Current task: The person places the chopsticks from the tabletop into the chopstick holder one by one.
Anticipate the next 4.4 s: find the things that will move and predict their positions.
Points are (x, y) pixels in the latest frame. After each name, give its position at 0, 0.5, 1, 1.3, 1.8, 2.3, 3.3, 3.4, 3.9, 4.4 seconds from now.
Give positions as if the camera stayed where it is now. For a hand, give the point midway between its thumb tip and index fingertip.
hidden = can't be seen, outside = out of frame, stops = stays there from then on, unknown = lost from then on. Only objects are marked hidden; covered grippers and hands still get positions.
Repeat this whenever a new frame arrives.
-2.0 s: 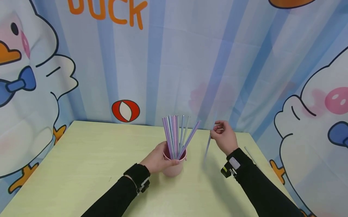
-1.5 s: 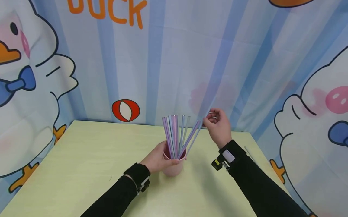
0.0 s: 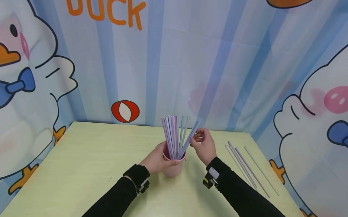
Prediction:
white straw-like chopstick: (239, 167) (239, 167) (239, 167) (239, 167) (239, 167) (231, 155) (222, 159) (221, 159) (218, 153) (214, 142)
right hand: (191, 133) (189, 137) (203, 141) (217, 146) (228, 155) (228, 159) (221, 158) (220, 157) (216, 150) (212, 137)

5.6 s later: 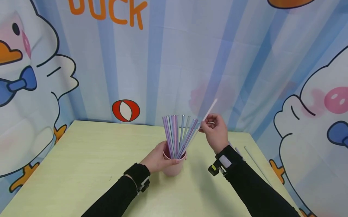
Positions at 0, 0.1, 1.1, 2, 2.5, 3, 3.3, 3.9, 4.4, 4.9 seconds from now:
white straw-like chopstick: (202, 123) (200, 125) (193, 137) (188, 140) stops
right hand: (201, 119) (200, 120) (192, 133) (187, 140) (188, 142) (205, 144) (220, 146) (231, 156) stops

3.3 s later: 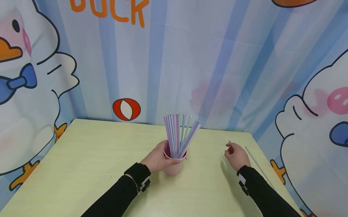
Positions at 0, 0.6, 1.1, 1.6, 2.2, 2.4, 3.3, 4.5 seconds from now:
pale green straw-like chopstick: (244, 167) (244, 167) (235, 153) (235, 156) (227, 159) (226, 160) (218, 151) (205, 126)
right hand: (221, 146) (232, 156) (232, 157) (231, 157) (224, 158) (222, 158) (213, 141) (207, 118)

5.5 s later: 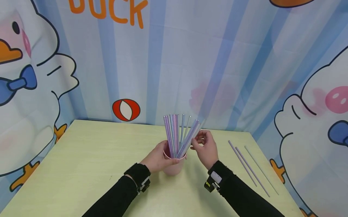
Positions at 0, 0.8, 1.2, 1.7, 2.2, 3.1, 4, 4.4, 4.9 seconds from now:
purple straw-like chopstick: (243, 163) (243, 163) (243, 163) (243, 163) (236, 152) (228, 158) (220, 151) (212, 140) (207, 129)
right hand: (192, 135) (196, 141) (215, 143) (231, 150) (232, 155) (224, 157) (215, 140) (212, 128) (208, 121)

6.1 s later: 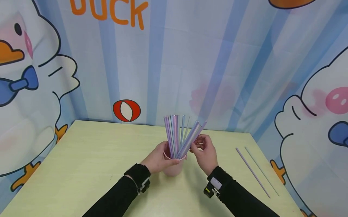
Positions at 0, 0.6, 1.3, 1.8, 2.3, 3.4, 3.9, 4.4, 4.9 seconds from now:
purple straw-like chopstick: (253, 172) (253, 172) (253, 172) (253, 172) (242, 157) (238, 159) (234, 162) (232, 165) (220, 156)
right hand: (191, 138) (191, 143) (220, 147) (235, 155) (237, 158) (233, 159) (228, 159) (223, 147) (217, 137)

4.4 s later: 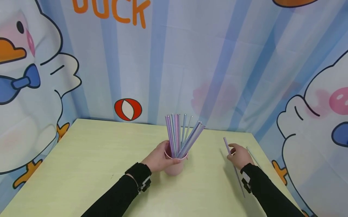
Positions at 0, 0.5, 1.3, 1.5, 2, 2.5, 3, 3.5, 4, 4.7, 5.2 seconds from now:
purple straw-like chopstick: (234, 165) (222, 156) (211, 135) (210, 131) (206, 130) (201, 136) (197, 139) (194, 142) stops
right hand: (224, 147) (218, 137) (213, 122) (213, 120) (210, 120) (203, 127) (198, 133) (194, 137) (196, 140) (229, 146) (246, 157)

